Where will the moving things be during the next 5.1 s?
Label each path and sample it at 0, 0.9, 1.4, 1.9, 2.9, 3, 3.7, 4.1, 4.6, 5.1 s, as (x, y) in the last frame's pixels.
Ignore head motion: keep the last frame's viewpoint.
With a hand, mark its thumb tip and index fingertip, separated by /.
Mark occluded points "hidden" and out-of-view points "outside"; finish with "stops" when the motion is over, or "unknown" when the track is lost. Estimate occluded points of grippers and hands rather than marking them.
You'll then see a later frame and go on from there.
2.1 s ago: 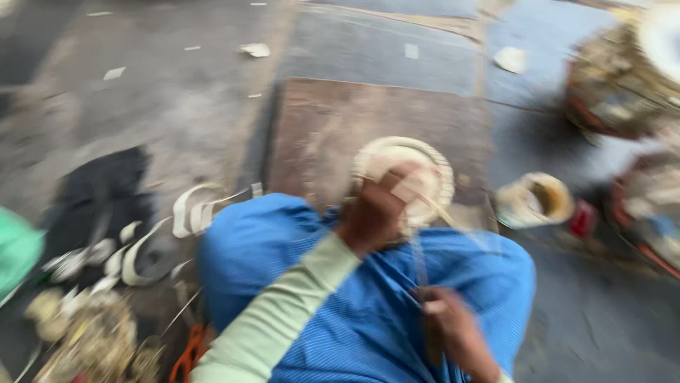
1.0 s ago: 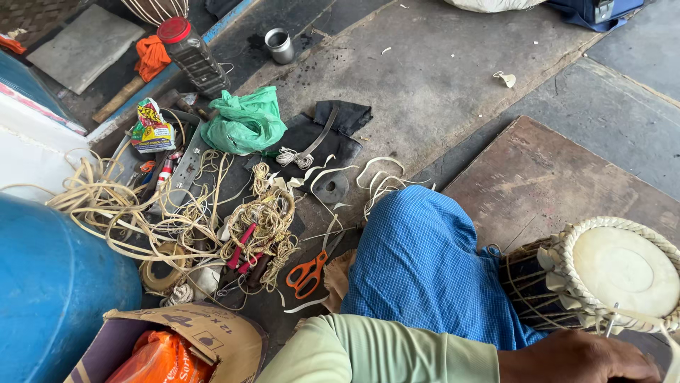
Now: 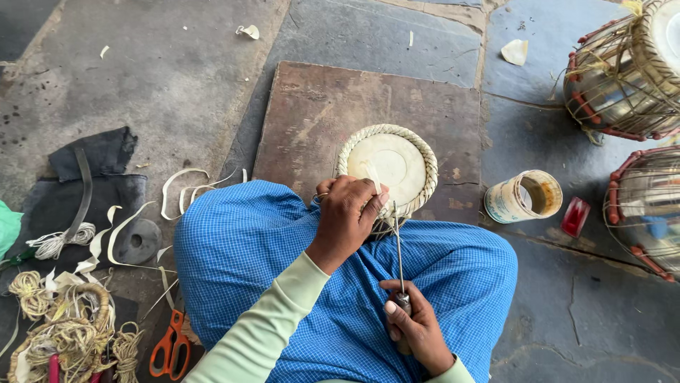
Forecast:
small drum with braided cream rim: (386, 176) (388, 173) (383, 172) (405, 164) (392, 181) (388, 184) (385, 183) (377, 186) (374, 188) (389, 190)
awl with wooden handle: (403, 298) (408, 308) (393, 367) (393, 367) (393, 367) (393, 367) (393, 367) (453, 360) (604, 196) hidden
cream rawhide strip: (376, 186) (385, 186) (389, 214) (413, 215) (400, 243) (399, 249) (394, 253) stops
left hand: (389, 196)/(386, 194) (397, 208)/(388, 208) (390, 215)/(385, 207) (423, 200)/(420, 202) (390, 236)/(390, 222) (391, 238)/(391, 228) (378, 237)/(384, 209) (374, 243)/(380, 245) (382, 241)/(380, 248) (390, 249)/(387, 256)
right hand: (387, 302)/(380, 285) (408, 318)/(401, 317) (427, 274)/(427, 264) (419, 215)/(418, 211) (419, 275)/(413, 271) (409, 272)/(414, 271) (421, 371)/(433, 356) outside/(485, 377) (617, 214)/(642, 212) unknown

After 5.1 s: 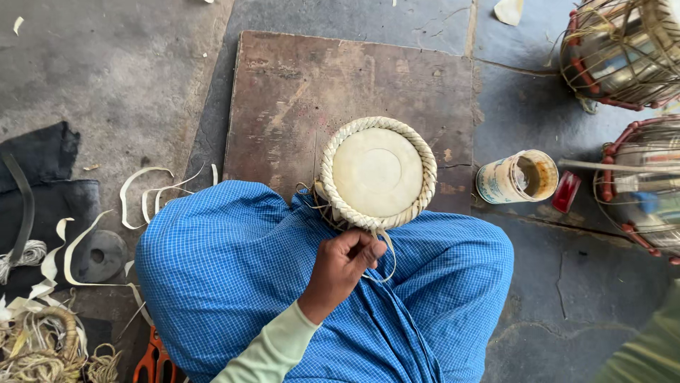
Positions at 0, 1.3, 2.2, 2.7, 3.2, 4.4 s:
awl with wooden handle: hidden (393, 109) (403, 153) (397, 148) stops
cream rawhide strip: (130, 181) (130, 181) (130, 181) (140, 175) (49, 160) (326, 255)
left hand: (381, 246)/(378, 251) (372, 220)/(380, 201) (338, 181)/(333, 169) (132, 180)/(128, 181) (63, 165)/(62, 170) (338, 276)/(339, 278)

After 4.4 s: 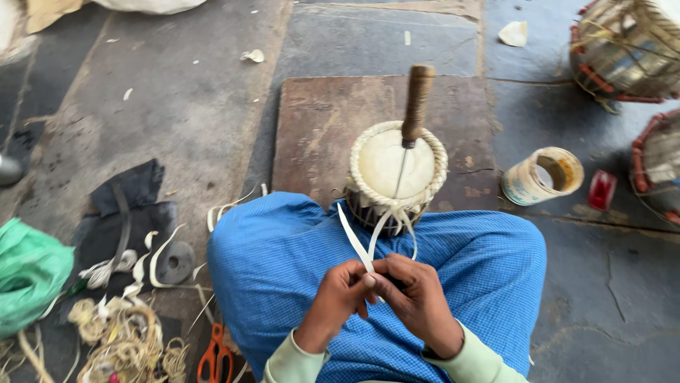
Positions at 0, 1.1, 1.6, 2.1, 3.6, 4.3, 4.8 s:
awl with wooden handle: (410, 133) (410, 133) (410, 133) (410, 133) (410, 133) (410, 133) (423, 117)
cream rawhide strip: (361, 253) (554, 177) (479, 227) (437, 275) (358, 310) (362, 303) (361, 270)
left hand: (374, 276)/(376, 280) (367, 312)/(358, 318) (459, 233)/(458, 219) (435, 271)/(434, 276) (374, 234)/(376, 231) (397, 230)/(393, 223) (400, 230)/(407, 205)
right hand: (367, 279)/(365, 271) (549, 174)/(553, 172) (493, 264)/(502, 256) (450, 237)/(451, 240) (455, 254)/(459, 262) (441, 254)/(449, 262) (402, 107)/(456, 53)

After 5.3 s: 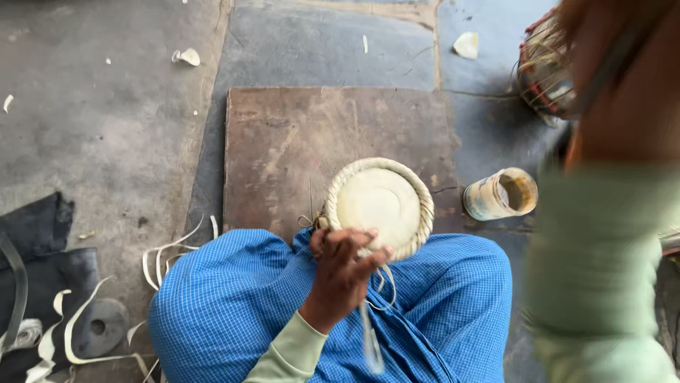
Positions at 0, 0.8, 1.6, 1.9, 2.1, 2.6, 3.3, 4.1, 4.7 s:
awl with wooden handle: (600, 80) (398, 360) (398, 360) (398, 360) (398, 360) (398, 360) (398, 360) (595, 196) (577, 208)
cream rawhide strip: (370, 335) (386, 234) (459, 189) (448, 223) (453, 209) (389, 226) (374, 155) stops
left hand: (373, 262)/(391, 255) (393, 227)/(392, 232) (384, 254)/(389, 258) (377, 280)/(388, 281) (375, 249)/(386, 250) (377, 257)/(380, 263) (373, 245)/(376, 250) (365, 234)/(356, 214) (388, 238)/(384, 227)
right hand: (588, 39)/outside (397, 189)/(402, 193) (455, 187)/(432, 190) (395, 226)/(389, 222) (446, 196)/(424, 210) (388, 227)/(393, 220) (470, 161)/(469, 183) (589, 194)/(634, 181) (578, 186)/(603, 174)

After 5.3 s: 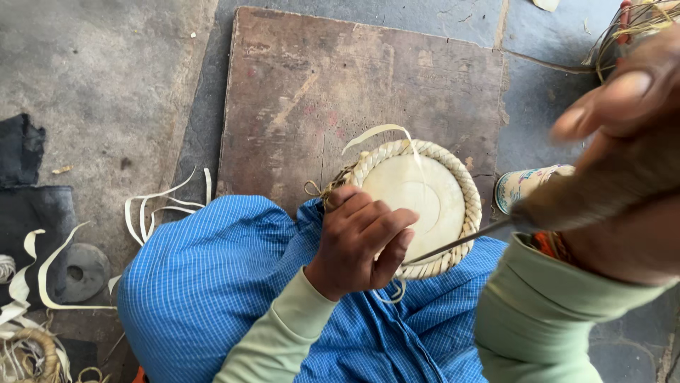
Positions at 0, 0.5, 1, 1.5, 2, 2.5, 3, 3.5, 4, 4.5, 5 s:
small drum with braided cream rim: (409, 210) (419, 247) (405, 234) (403, 205) (402, 203) (397, 207) stops
awl with wooden handle: (526, 216) (473, 221) (426, 226) (434, 210) stops
cream rawhide strip: (398, 292) (398, 292) (398, 292) (388, 277) (376, 260) (371, 285) (368, 305) (369, 302) (360, 286) (362, 287) (367, 292)
left hand: (410, 231)/(414, 218) (382, 238)/(384, 213) (385, 201)/(391, 195) (391, 246)/(371, 218) (365, 228)/(367, 215) (368, 251)/(370, 246) (372, 269)/(369, 248) (366, 268)/(365, 260) (343, 236)/(341, 232) (348, 234)/(346, 233) (354, 239)/(354, 232)
right hand: (582, 106)/(573, 111) (404, 174)/(378, 157) (366, 126)/(354, 119) (376, 263)/(386, 259) (364, 261)/(357, 261) (359, 289)/(349, 300) (368, 287)/(366, 281) (378, 269)/(387, 257) (389, 268)/(389, 263) (381, 271)/(381, 265) (381, 273)/(379, 267)

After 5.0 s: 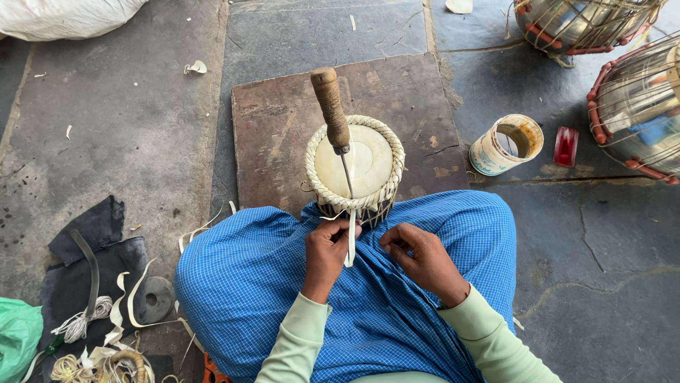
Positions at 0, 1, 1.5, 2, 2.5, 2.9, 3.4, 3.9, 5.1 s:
small drum with braided cream rim: (355, 170) (365, 183) (353, 163) (358, 161) (360, 160) (356, 162) (352, 161) (350, 165) (351, 156)
awl with wooden handle: (339, 138) (380, 77) (434, 292) (388, 304) (388, 304) (388, 304) (388, 304) (388, 304) (446, 136)
cream rawhide strip: (352, 240) (354, 226) (354, 226) (361, 221) (364, 196) (383, 144) (404, 190) (402, 157) (386, 127)
left hand: (358, 229)/(357, 224) (377, 238)/(392, 228) (368, 212)/(362, 192) (364, 209)/(361, 193) (366, 213)/(365, 197) (361, 215)/(362, 199) (376, 219)/(367, 209) (376, 224)/(360, 198) (389, 183)/(380, 172)
right hand: (386, 249)/(383, 245) outside (376, 332)/(360, 329) (366, 201)/(373, 194) (378, 209)/(384, 192) (405, 150)/(409, 147) (374, 199)/(375, 197) (415, 138)/(411, 143) (555, 83)/(517, 105)

